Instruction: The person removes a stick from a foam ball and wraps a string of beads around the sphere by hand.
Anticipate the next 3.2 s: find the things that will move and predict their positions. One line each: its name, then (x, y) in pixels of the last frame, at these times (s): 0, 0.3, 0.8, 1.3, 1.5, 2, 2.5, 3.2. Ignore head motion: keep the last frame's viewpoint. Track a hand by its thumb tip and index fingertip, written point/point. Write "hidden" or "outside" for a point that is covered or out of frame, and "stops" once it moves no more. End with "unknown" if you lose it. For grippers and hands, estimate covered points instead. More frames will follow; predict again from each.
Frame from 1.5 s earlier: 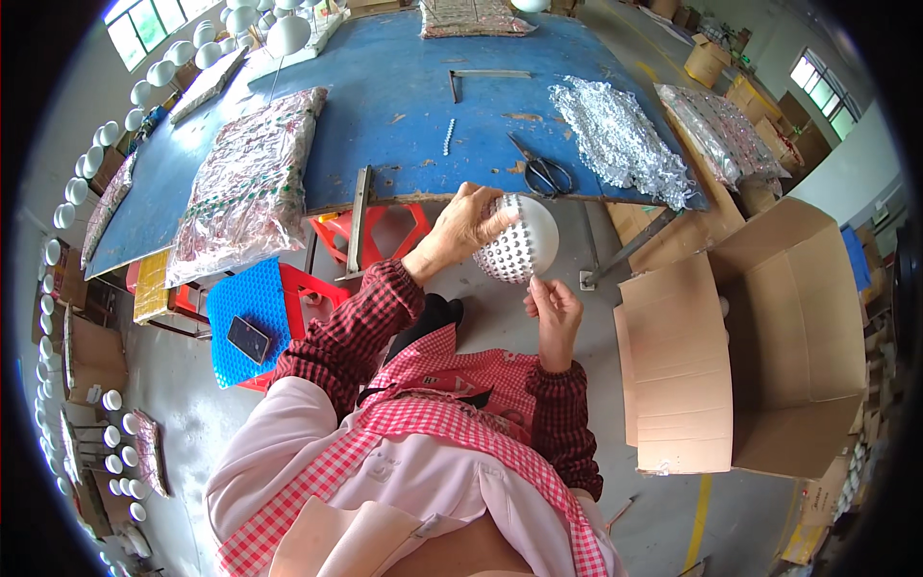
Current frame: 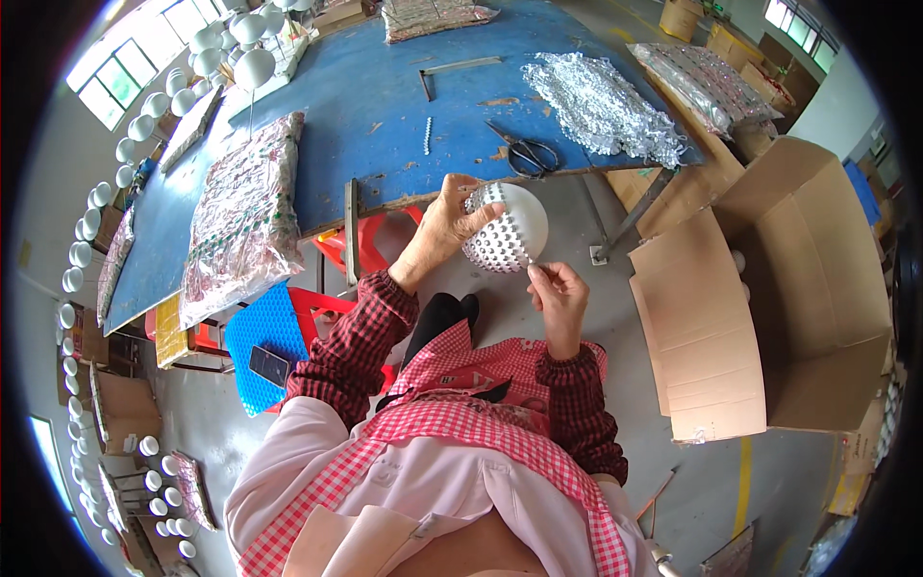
string of silver beads: (531, 263) (531, 271) (531, 264) (540, 275) (555, 284) (599, 323) (636, 331) (621, 352)
left hand: (500, 209)/(473, 182) (494, 205)/(482, 191) (506, 216)/(478, 181) (515, 232)/(477, 179) (517, 238)/(480, 177) (506, 229)/(473, 177) (508, 223)/(476, 174) (497, 223)/(474, 174)
right hand: (534, 268)/(534, 273) (525, 277)/(526, 282) (532, 268)/(534, 266) (572, 295)/(572, 297) (626, 321)/(627, 326) (691, 381)/(680, 378) (709, 396)/(708, 398) (684, 400)/(683, 395)

